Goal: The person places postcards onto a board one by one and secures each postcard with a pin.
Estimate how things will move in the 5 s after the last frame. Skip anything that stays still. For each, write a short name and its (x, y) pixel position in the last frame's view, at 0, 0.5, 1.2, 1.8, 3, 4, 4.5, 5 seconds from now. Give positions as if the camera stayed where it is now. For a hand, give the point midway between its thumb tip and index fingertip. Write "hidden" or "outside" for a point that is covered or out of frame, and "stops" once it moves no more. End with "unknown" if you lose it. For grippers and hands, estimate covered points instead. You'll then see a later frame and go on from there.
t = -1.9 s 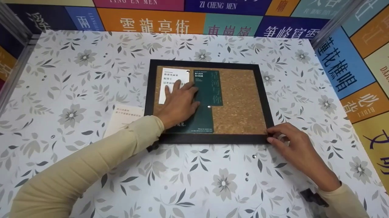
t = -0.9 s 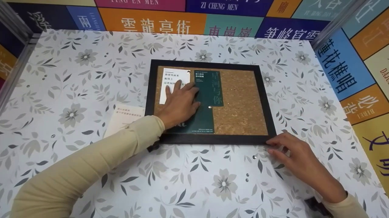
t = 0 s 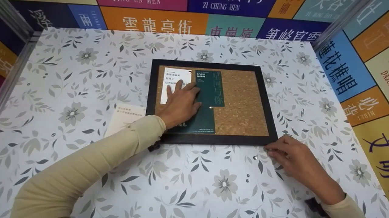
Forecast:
small metal thumbtack: hidden (266, 151) (264, 151) (263, 145) (255, 133) (250, 123) (247, 117) (246, 115)
right hand: (270, 149) (270, 150) (268, 151) (267, 144) (261, 131) (255, 121) (251, 114) (250, 112)

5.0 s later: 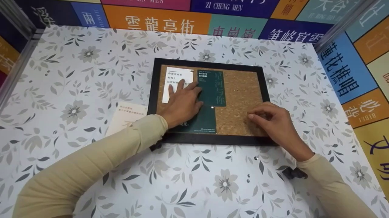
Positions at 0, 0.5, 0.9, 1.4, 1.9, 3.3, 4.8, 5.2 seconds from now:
small metal thumbtack: (247, 115) (247, 112) (245, 109) (243, 103) (242, 100) (235, 91) (228, 83) (226, 82)
right hand: (252, 112) (251, 110) (250, 106) (247, 101) (246, 97) (239, 89) (232, 81) (231, 79)

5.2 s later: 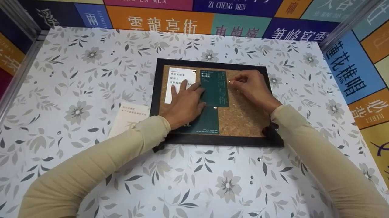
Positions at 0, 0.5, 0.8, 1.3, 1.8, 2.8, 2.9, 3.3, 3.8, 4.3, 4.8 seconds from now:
small metal thumbtack: (229, 82) (228, 79) (228, 78) (225, 75) stops
right hand: (234, 80) (233, 78) (233, 76) (232, 73) (229, 71) stops

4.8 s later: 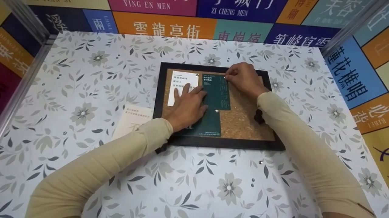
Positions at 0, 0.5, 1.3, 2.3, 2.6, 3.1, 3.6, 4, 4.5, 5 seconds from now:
right hand: (229, 74) (230, 74) (230, 74) (231, 74) (236, 75) (253, 77) (265, 84) (270, 90) (274, 94) (275, 96)

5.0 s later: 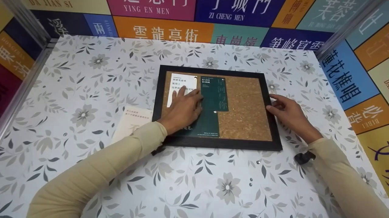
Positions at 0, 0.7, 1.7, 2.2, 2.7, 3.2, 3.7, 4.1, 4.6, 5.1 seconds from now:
cream postcard with gold characters: (131, 128) (131, 128) (131, 128) (131, 128) (131, 128) (131, 128) (132, 130) (132, 131) (123, 118) (122, 113)
left hand: (206, 99) (204, 96) (177, 97) (159, 103) (144, 115) (137, 121) (136, 120) (135, 118) (125, 102) (117, 97)

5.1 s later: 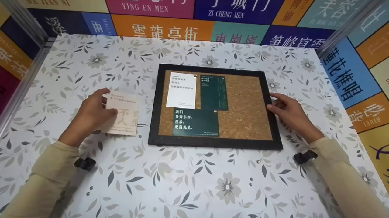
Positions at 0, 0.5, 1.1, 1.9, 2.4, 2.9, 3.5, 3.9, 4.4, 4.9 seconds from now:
cream postcard with gold characters: (121, 113) (125, 108) (134, 106) (149, 104) (160, 103) (172, 103) (187, 102) (196, 103) (205, 104) (216, 108)
left hand: (116, 96) (120, 92) (127, 92) (143, 91) (153, 89) (165, 89) (181, 87) (190, 88) (200, 88) (211, 91)

